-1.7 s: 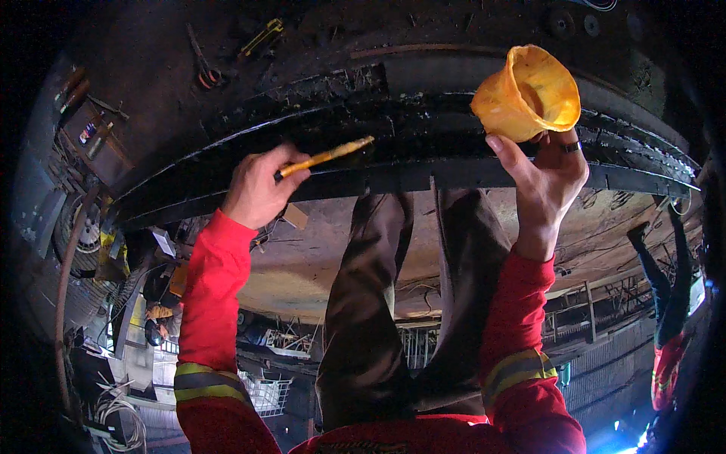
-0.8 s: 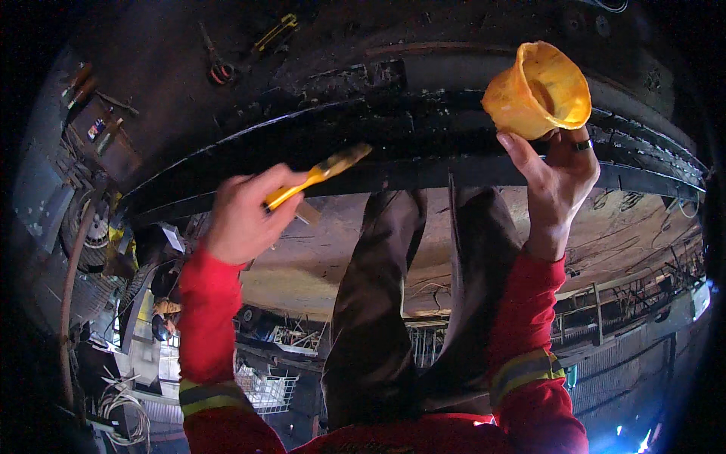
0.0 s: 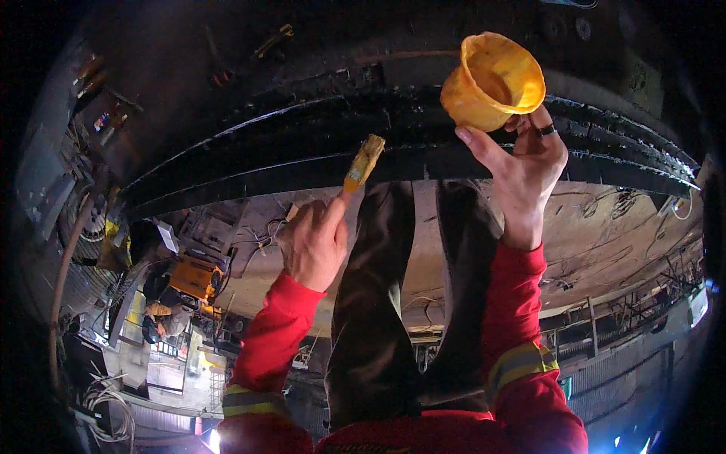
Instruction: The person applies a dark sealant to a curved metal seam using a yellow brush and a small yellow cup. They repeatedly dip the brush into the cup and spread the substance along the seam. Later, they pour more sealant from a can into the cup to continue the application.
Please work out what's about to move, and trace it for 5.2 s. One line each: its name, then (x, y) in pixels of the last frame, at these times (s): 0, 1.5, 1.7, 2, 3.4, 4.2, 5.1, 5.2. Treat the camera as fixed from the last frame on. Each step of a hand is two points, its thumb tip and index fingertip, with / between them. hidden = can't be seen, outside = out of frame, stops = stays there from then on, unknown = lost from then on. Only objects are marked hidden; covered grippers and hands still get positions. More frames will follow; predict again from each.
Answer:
yellow-handled paintbrush: (354, 182) (302, 150) (251, 159) (182, 228) (189, 234) (149, 283) (155, 246) (132, 256)
small yellow cup: (492, 83) (456, 88) (405, 112) (308, 163) (228, 202) (221, 231) (260, 166) (268, 154)
left hand: (332, 218)/(339, 201) (281, 157)/(278, 150) (231, 174)/(230, 163) (156, 252)/(153, 232) (171, 255)/(177, 242) (152, 301)/(148, 287) (136, 268)/(139, 251) (118, 281)/(119, 260)
right hand: (459, 130)/(500, 89) (418, 132)/(460, 88) (402, 147)/(424, 90) (345, 178)/(319, 124) (255, 221)/(226, 183) (256, 242)/(205, 212) (287, 200)/(274, 147) (290, 192)/(287, 137)

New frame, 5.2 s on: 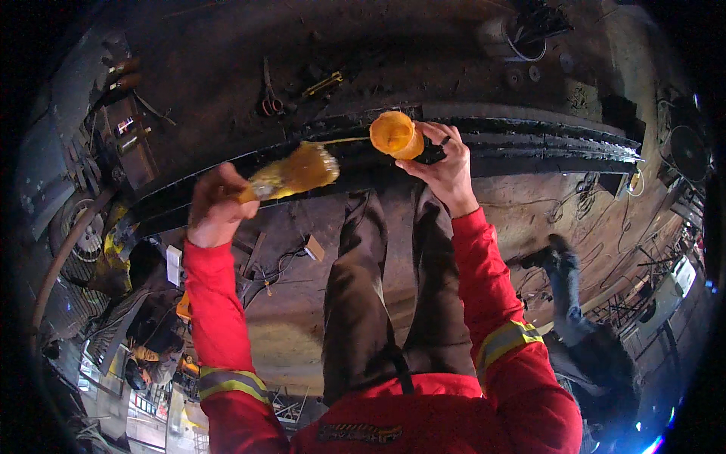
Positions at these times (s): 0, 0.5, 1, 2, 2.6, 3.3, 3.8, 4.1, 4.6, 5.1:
yellow-handled paintbrush: (270, 184) (290, 185) (344, 164) (345, 156) (373, 155) (387, 157) (336, 161) (350, 159) (334, 167) (344, 161)
small yellow cup: (396, 135) (431, 86) (443, 120) (468, 108) (469, 105) (473, 105) (460, 100) (448, 98) (444, 97) (428, 95)
left hand: (237, 208)/(239, 191) (259, 209)/(263, 196) (335, 171)/(333, 165) (338, 159)/(333, 155) (370, 160)/(365, 153) (376, 164)/(374, 157) (326, 168)/(326, 159) (339, 167)/(338, 159) (326, 174)/(323, 169) (339, 168)/(334, 162)
right hand: (403, 162)/(415, 125) (416, 127)/(447, 89) (426, 145)/(449, 121) (448, 129)/(468, 110) (451, 128)/(472, 106) (454, 126)/(476, 106) (441, 122)/(461, 101) (432, 121)/(451, 100) (427, 120)/(446, 100) (415, 120)/(434, 95)

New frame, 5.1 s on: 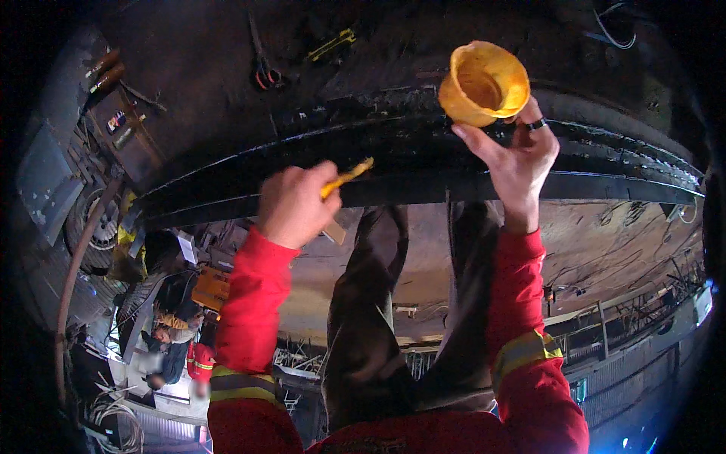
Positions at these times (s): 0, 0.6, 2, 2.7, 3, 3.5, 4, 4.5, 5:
yellow-handled paintbrush: (345, 178) (315, 162) (299, 180) (405, 183) (411, 203) (308, 207) (245, 263) (150, 381) (182, 360)
small yellow cup: (484, 85) (520, 90) (494, 81) (550, 83) (577, 90) (570, 89) (386, 231) (190, 331) (232, 320)
left hand: (338, 189)/(330, 180) (294, 173)/(294, 166) (288, 188)/(282, 181) (393, 197)/(390, 187) (399, 231)/(403, 215) (322, 238)/(316, 233) (247, 297)/(236, 285) (161, 387)/(156, 384) (168, 364)/(172, 345)
right hand: (458, 128)/(494, 86) (484, 130)/(516, 97) (464, 123)/(497, 91) (521, 120)/(554, 89) (548, 121)/(578, 93) (532, 137)/(569, 99) (393, 264)/(411, 201) (225, 350)/(171, 324) (273, 339)/(221, 312)

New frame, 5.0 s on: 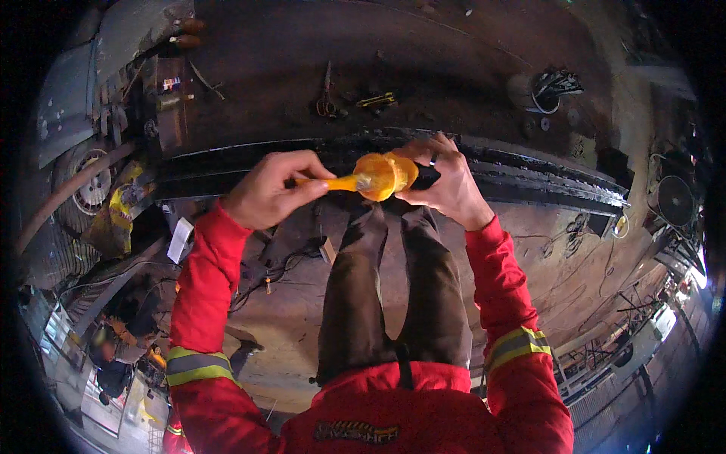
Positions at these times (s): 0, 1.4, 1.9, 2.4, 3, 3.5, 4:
yellow-handled paintbrush: (349, 183) (342, 140) (326, 156) (330, 156) (354, 160) (355, 152) (345, 161)
small yellow cup: (387, 175) (507, 124) (470, 138) (461, 136) (456, 132) stops
left hand: (327, 187)/(329, 182) (308, 166)/(312, 153) (316, 158)/(315, 154) (322, 160)/(322, 155) (348, 165)/(345, 161) (350, 154)/(346, 152) (340, 162)/(336, 160)
right hand: (406, 193)/(400, 156) (492, 146)/(515, 127) (452, 150)/(471, 138) (442, 147)/(462, 136) (438, 145)/(458, 132) stops

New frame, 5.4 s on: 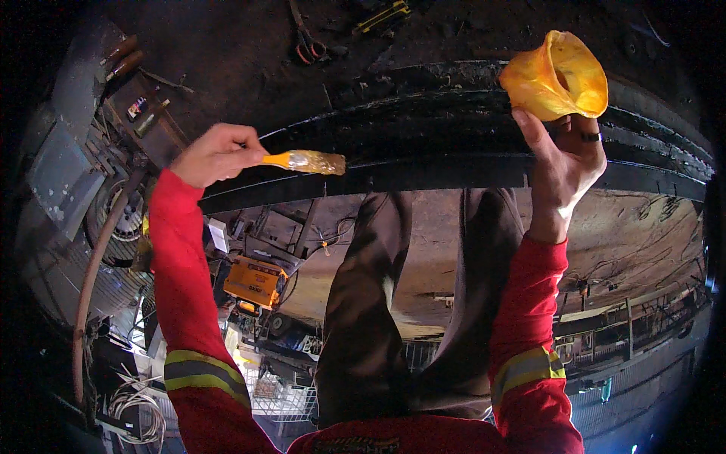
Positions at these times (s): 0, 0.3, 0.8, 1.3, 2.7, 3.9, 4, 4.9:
yellow-handled paintbrush: (286, 160) (298, 143) (317, 163) (338, 162) (342, 191) (435, 179) (425, 174) (518, 260)
small yellow cup: (554, 78) (552, 77) (547, 77) (548, 70) (539, 52) (598, 196) (595, 197) (530, 207)
left hand: (260, 157)/(258, 162) (265, 156)/(268, 154) (306, 180)/(302, 172) (326, 183)/(323, 171) (337, 225)/(331, 213) (426, 203)/(423, 204) (418, 195)/(415, 195) (501, 261)/(509, 263)
right hand: (516, 106)/(553, 79) (516, 107)/(553, 80) (511, 107)/(548, 80) (512, 100)/(550, 75) (509, 98)/(544, 67) (572, 214)/(601, 196) (569, 215)/(599, 196) (540, 207)/(546, 210)

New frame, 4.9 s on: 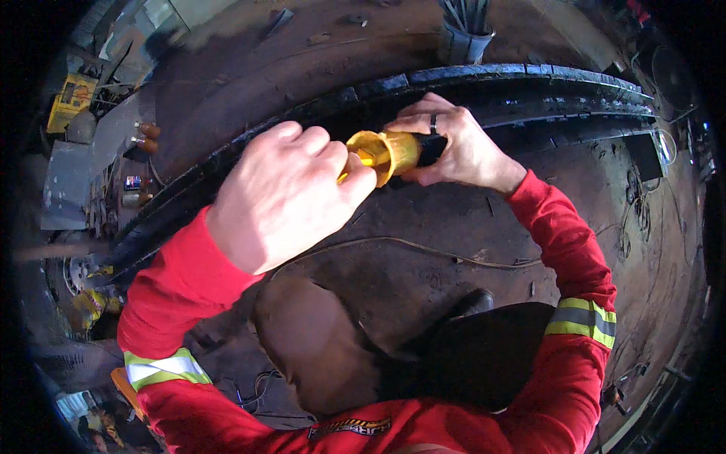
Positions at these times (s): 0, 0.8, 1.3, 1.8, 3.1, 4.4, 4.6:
yellow-handled paintbrush: (361, 162) (304, 170) (235, 135) (272, 161) (293, 135) (340, 109) (347, 110)
small yellow cup: (386, 155) (375, 150) (361, 145) (469, 48) (498, 106) (505, 117) (492, 115)
left hand: (338, 181)/(345, 169) (285, 197)/(282, 189) (220, 177)/(220, 167) (250, 178)/(245, 173) (275, 141)/(266, 142) (316, 111)/(305, 110) (329, 115)/(315, 114)
right hand: (415, 173)/(390, 128) (397, 179)/(388, 130) (381, 183)/(381, 131) (462, 74)/(474, 49) (481, 144)/(503, 103) (487, 154)/(509, 112) (477, 159)/(502, 117)

